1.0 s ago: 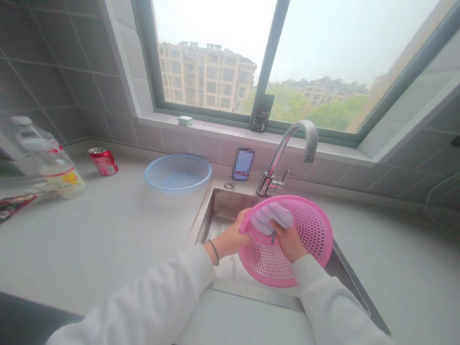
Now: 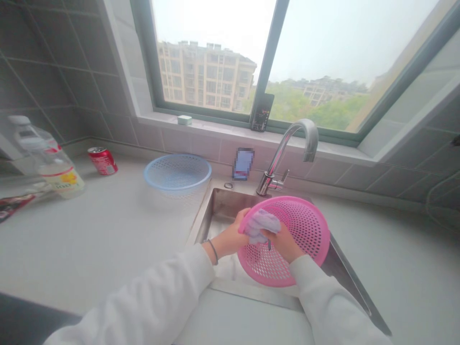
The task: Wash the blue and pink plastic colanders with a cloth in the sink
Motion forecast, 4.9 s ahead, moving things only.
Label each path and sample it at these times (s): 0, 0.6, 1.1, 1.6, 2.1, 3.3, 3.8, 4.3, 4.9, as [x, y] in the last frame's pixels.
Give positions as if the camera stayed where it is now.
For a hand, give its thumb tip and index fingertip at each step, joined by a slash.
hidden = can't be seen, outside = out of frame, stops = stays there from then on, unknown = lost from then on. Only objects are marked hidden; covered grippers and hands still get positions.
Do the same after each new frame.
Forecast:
pink plastic colander: [284, 241] [286, 239] [287, 240] [286, 240] [288, 241] hidden [277, 234] [270, 222] [275, 227]
pale lavender cloth: [263, 225] [279, 212] [277, 214] [274, 215] [269, 218] [261, 223] [254, 235] [265, 228] [286, 217]
right hand: [262, 224]/[262, 214] [274, 215]/[274, 205] [272, 216]/[272, 206] [270, 217]/[270, 207] [266, 220]/[266, 209] [257, 226]/[256, 215] [252, 238]/[250, 234] [265, 227]/[264, 226] [284, 212]/[284, 207]

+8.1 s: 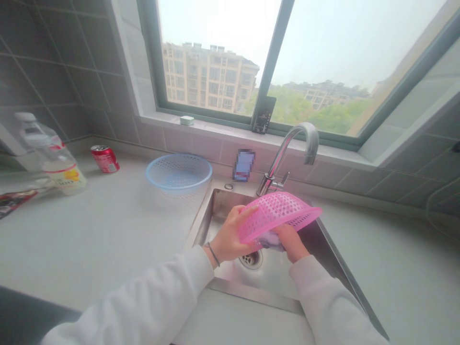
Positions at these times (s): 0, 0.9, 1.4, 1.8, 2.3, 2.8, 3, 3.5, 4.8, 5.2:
pink plastic colander: [278, 217] [279, 229] [282, 224] [271, 227] [277, 221] [271, 227] [267, 222] [272, 241] [264, 225] [271, 240]
pale lavender cloth: hidden [258, 245] [270, 236] [279, 229] [273, 228] [268, 226] [267, 225] [266, 222] [261, 228] [275, 217]
left hand: [260, 246]/[258, 208] [252, 245]/[259, 209] [252, 254]/[268, 217] [253, 248]/[260, 211] [260, 252]/[264, 212] [250, 240]/[253, 205] [248, 227]/[242, 198] [251, 237]/[254, 208] [245, 224]/[246, 198] [251, 238]/[259, 207]

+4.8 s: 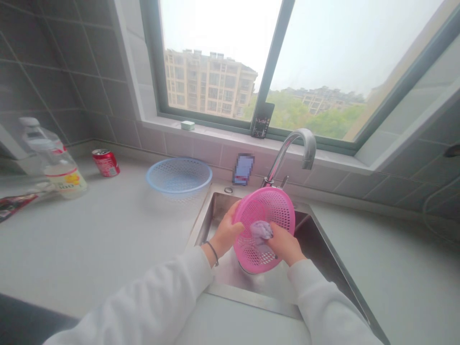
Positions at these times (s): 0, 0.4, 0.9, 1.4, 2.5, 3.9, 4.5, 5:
pink plastic colander: [264, 229] [271, 244] [270, 231] [270, 233] [274, 232] hidden [273, 245] [266, 228]
pale lavender cloth: [261, 232] [275, 221] [250, 240] [268, 233] [275, 246] [252, 233] [267, 221] [266, 229]
left hand: [245, 228]/[246, 202] [252, 242]/[258, 211] [247, 231]/[247, 203] [250, 239]/[251, 208] [252, 250]/[261, 215] unknown
right hand: [264, 235]/[266, 233] [277, 223]/[277, 217] [255, 243]/[253, 238] [274, 234]/[273, 232] [276, 235]/[275, 233] [251, 235]/[251, 231] [269, 224]/[268, 220] [269, 230]/[268, 225]

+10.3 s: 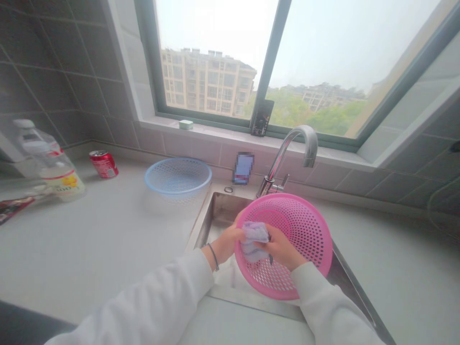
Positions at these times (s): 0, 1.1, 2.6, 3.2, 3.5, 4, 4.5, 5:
pink plastic colander: [284, 246] [283, 251] [274, 243] [278, 239] [277, 242] [281, 228] [278, 226] [275, 227]
pale lavender cloth: [254, 241] [254, 249] [255, 252] [258, 232] [270, 228] [285, 220] [276, 224] [262, 236]
left hand: [249, 240]/[257, 223] [247, 244]/[259, 224] [252, 239]/[251, 211] [247, 228]/[247, 211] [246, 227]/[252, 214] [247, 229]/[234, 221] [237, 210]/[259, 234] [235, 215]/[246, 219]
right hand: [252, 241]/[250, 232] [254, 252]/[248, 242] [258, 250]/[256, 247] [260, 232]/[260, 229] [270, 223]/[272, 225] [286, 215]/[291, 217] [274, 220]/[278, 221] [264, 234]/[258, 225]

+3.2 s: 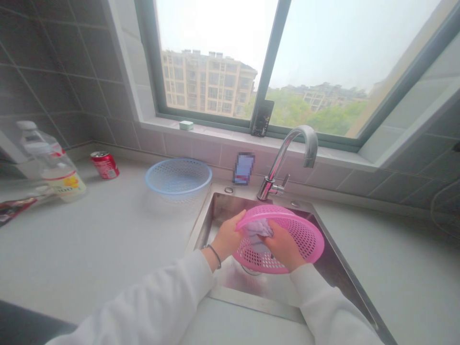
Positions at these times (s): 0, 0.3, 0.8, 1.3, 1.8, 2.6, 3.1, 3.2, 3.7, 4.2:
pink plastic colander: [279, 240] [277, 243] [281, 229] [279, 226] [276, 228] [249, 239] [246, 241] [245, 243] [245, 246] [241, 243]
pale lavender cloth: [259, 233] [270, 228] [285, 221] [277, 224] [262, 236] [304, 231] [269, 234] [266, 236] [268, 223] [261, 234]
left hand: [247, 229]/[247, 211] [246, 228]/[252, 215] [247, 229]/[234, 222] [237, 211]/[259, 235] [235, 215]/[246, 220] [252, 240]/[260, 231] [254, 240]/[255, 234] [253, 243]/[256, 240] [253, 241]/[252, 243] [245, 232]/[249, 233]
right hand: [260, 232]/[260, 230] [271, 223]/[273, 225] [286, 216]/[292, 218] [275, 221]/[278, 222] [264, 235]/[258, 225] [310, 229]/[295, 218] [270, 236]/[271, 234] [269, 236]/[268, 233] [269, 220]/[270, 221] [262, 229]/[265, 231]

